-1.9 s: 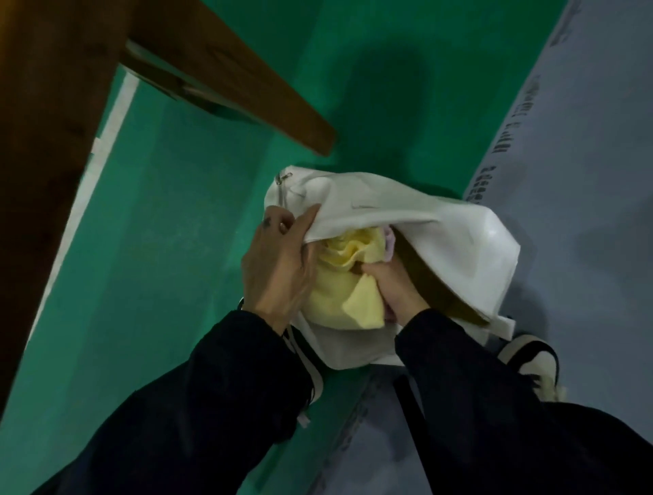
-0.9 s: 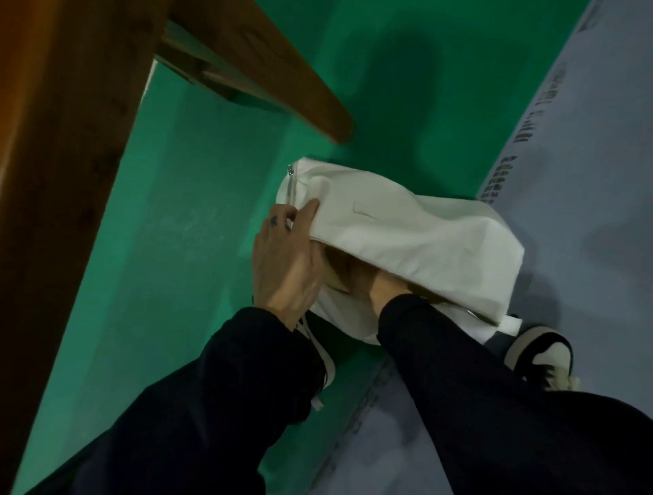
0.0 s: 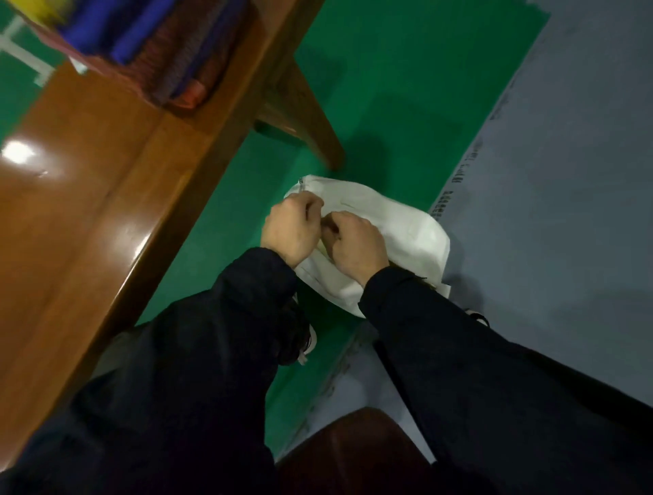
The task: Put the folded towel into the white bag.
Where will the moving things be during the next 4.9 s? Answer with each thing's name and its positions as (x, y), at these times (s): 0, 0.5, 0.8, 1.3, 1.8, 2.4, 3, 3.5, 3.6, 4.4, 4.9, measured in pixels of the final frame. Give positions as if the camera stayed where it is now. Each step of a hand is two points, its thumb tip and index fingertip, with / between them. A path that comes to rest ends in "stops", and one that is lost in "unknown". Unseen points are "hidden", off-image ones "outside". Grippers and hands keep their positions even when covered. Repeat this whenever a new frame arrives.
white zippered bag: (372, 240) (332, 257) (332, 257) (332, 257) (332, 257) (332, 257) (332, 257) (332, 257) (420, 254) (361, 230) (364, 232)
folded towel stack with purple patterned top: (143, 36) (143, 36) (143, 36) outside outside (346, 187) (413, 306) (364, 245) (351, 227) (362, 288) (394, 296)
left hand: (313, 205)/(321, 209) (108, 77)/(108, 81) outside outside outside/(111, 12) (295, 200)/(300, 164) (405, 298)/(392, 261) (355, 251)/(347, 234) (344, 233)/(336, 216) (358, 282)/(343, 248) (393, 291)/(393, 269)
right hand: (324, 227)/(326, 236) (239, 107)/(250, 97) outside outside outside (372, 176)/(346, 183) (439, 287)/(426, 285) (429, 231)/(398, 240) (397, 250)/(390, 253) (422, 236)/(403, 242) (433, 234)/(414, 242)

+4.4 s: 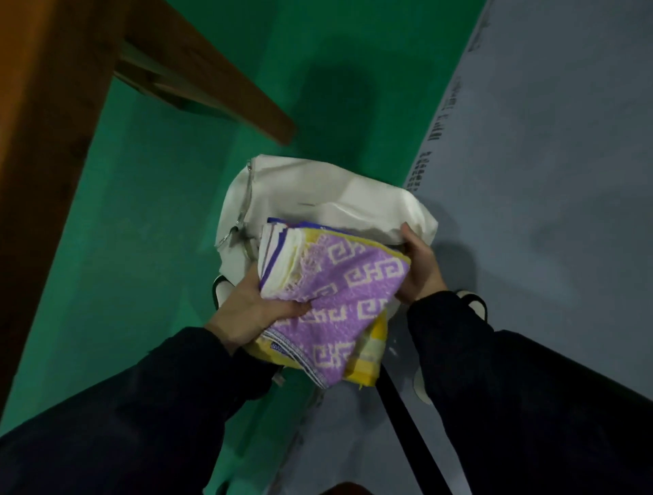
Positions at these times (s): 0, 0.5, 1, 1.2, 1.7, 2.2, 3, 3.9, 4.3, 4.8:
white zippered bag: (324, 219) (325, 228) (341, 228) (342, 227) (348, 229) (357, 200) (357, 200) (365, 197) (363, 204) (376, 207)
folded towel stack with purple patterned top: (330, 301) (373, 302) (397, 290) (392, 271) (395, 255) (420, 220) (435, 197) (404, 238) stops
left hand: (315, 314)/(296, 261) (366, 307)/(365, 274) (384, 293)/(378, 262) (378, 276)/(363, 248) (409, 246)/(358, 234) (411, 221)/(391, 215) (396, 179)/(399, 184) (353, 194)/(353, 180) (323, 186)/(329, 161) (351, 228)/(351, 207)
right hand: (396, 225)/(375, 231) (409, 225)/(387, 235) (430, 199)/(405, 215) (429, 209)/(429, 217) (438, 215)/(421, 215) (442, 202)/(441, 200) (458, 188)/(437, 194) (419, 235)/(418, 227) (410, 235)/(412, 220) (421, 197)/(424, 195)

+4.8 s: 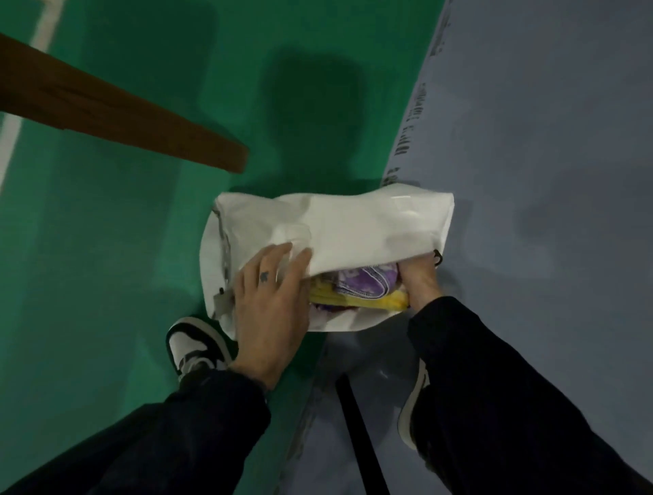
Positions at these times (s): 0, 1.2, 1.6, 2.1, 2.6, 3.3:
white zippered bag: (326, 255) (321, 260) (316, 270) (308, 275) (314, 271) (303, 281)
folded towel stack with purple patterned top: (362, 284) (360, 265) (357, 262) (367, 275) (350, 296) (350, 296)
left hand: (301, 279)/(300, 253) (367, 350)/(369, 296) (357, 380)/(364, 366) (309, 360)/(294, 354) (214, 284)/(201, 269) (187, 276)/(191, 281)
right hand: (385, 230)/(389, 226) (374, 235)/(384, 214) (337, 298)/(326, 257) (342, 297)/(334, 275) (256, 295)/(247, 292) (205, 286)/(215, 299)

